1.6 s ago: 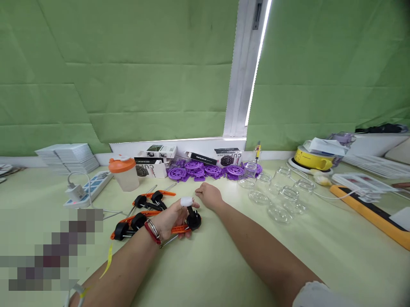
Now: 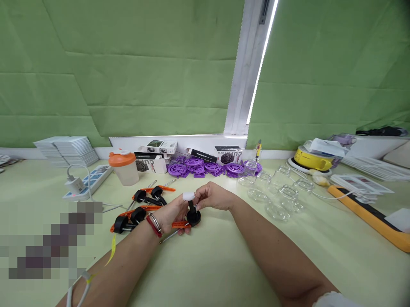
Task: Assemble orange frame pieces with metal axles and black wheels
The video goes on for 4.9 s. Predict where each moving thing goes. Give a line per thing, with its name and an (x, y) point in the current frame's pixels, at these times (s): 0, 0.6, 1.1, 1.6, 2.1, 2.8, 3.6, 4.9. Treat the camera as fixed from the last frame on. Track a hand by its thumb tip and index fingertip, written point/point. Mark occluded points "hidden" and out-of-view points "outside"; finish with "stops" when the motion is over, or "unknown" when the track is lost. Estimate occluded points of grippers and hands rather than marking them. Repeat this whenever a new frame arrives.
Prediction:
black and orange pump head with metal rod: (193, 217) (193, 218) (193, 218) (193, 218) (193, 218) (192, 219) (194, 217) (190, 192)
left hand: (194, 193)/(201, 208) (195, 195)/(202, 208) (193, 194)/(201, 210) (193, 192)/(201, 210) (193, 193)/(202, 210) (193, 193)/(202, 209) (189, 187)/(202, 213) (188, 204)/(191, 187)
right hand: (196, 212)/(194, 206) (197, 215)/(196, 206) (199, 216)/(196, 205) (197, 215)/(198, 206) (197, 215)/(197, 206) (198, 214)/(194, 207) (198, 212)/(195, 204) (201, 193)/(201, 193)

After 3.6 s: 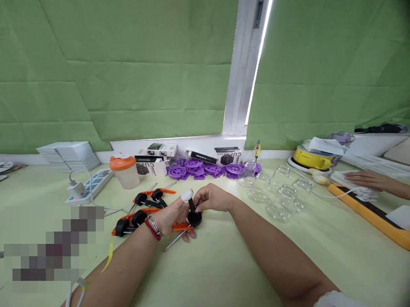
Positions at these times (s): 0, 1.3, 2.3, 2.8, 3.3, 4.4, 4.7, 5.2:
black and orange pump head with metal rod: (194, 218) (191, 194) (186, 198) (180, 200) (180, 199) (182, 198) (182, 201) (187, 201)
clear bottle: (278, 213) (278, 213) (278, 213) (278, 213) (278, 213) (278, 213) (277, 204) (237, 200)
left hand: (188, 189)/(202, 214) (188, 206)/(191, 189) (165, 198)/(162, 194) (155, 209)/(147, 201) (156, 202)/(150, 199) (173, 207)/(182, 191) (176, 209)/(184, 194) (184, 210)/(189, 197)
right hand: (198, 213)/(195, 206) (201, 195)/(201, 194) (196, 205)/(196, 200) (197, 206)/(191, 202) (201, 207)/(190, 200) (272, 204)/(301, 193) (265, 206)/(284, 196) (236, 214)/(244, 192)

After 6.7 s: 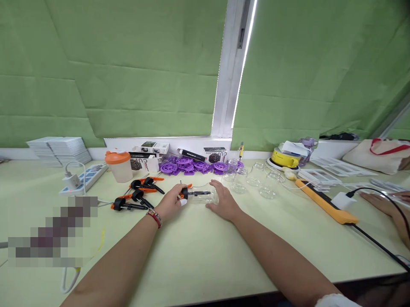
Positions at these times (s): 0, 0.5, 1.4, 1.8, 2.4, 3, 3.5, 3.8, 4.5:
left hand: (182, 200)/(190, 187) (182, 201)/(189, 188) (181, 199)/(187, 187) (182, 199)/(188, 188) (182, 199)/(189, 188) (186, 191)/(183, 182) stops
right hand: (209, 205)/(209, 184) (208, 206)/(210, 181) (212, 194)/(211, 183) (211, 199)/(213, 180) (214, 190)/(210, 183) (212, 194)/(210, 182) (210, 203)/(208, 183) (212, 196)/(210, 185) (211, 196)/(209, 187)

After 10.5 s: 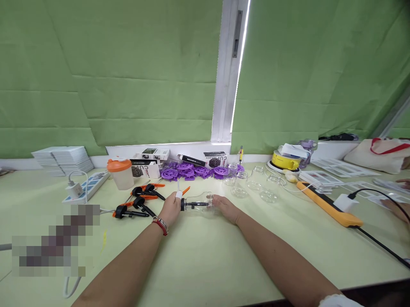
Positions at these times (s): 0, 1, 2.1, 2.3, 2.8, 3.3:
black and orange pump head with metal rod: (183, 204) (181, 203) (183, 205) (183, 204) (179, 200) (201, 181)
left hand: (182, 192)/(181, 201) (179, 191)/(179, 200) (181, 193)/(180, 202) (181, 193)/(180, 202) (177, 188)/(175, 197) (150, 195)/(147, 192)
right hand: (213, 199)/(205, 198) (210, 207)/(207, 191) (211, 199)/(204, 204) (211, 199)/(205, 204) (204, 210)/(201, 193) (197, 208)/(205, 191)

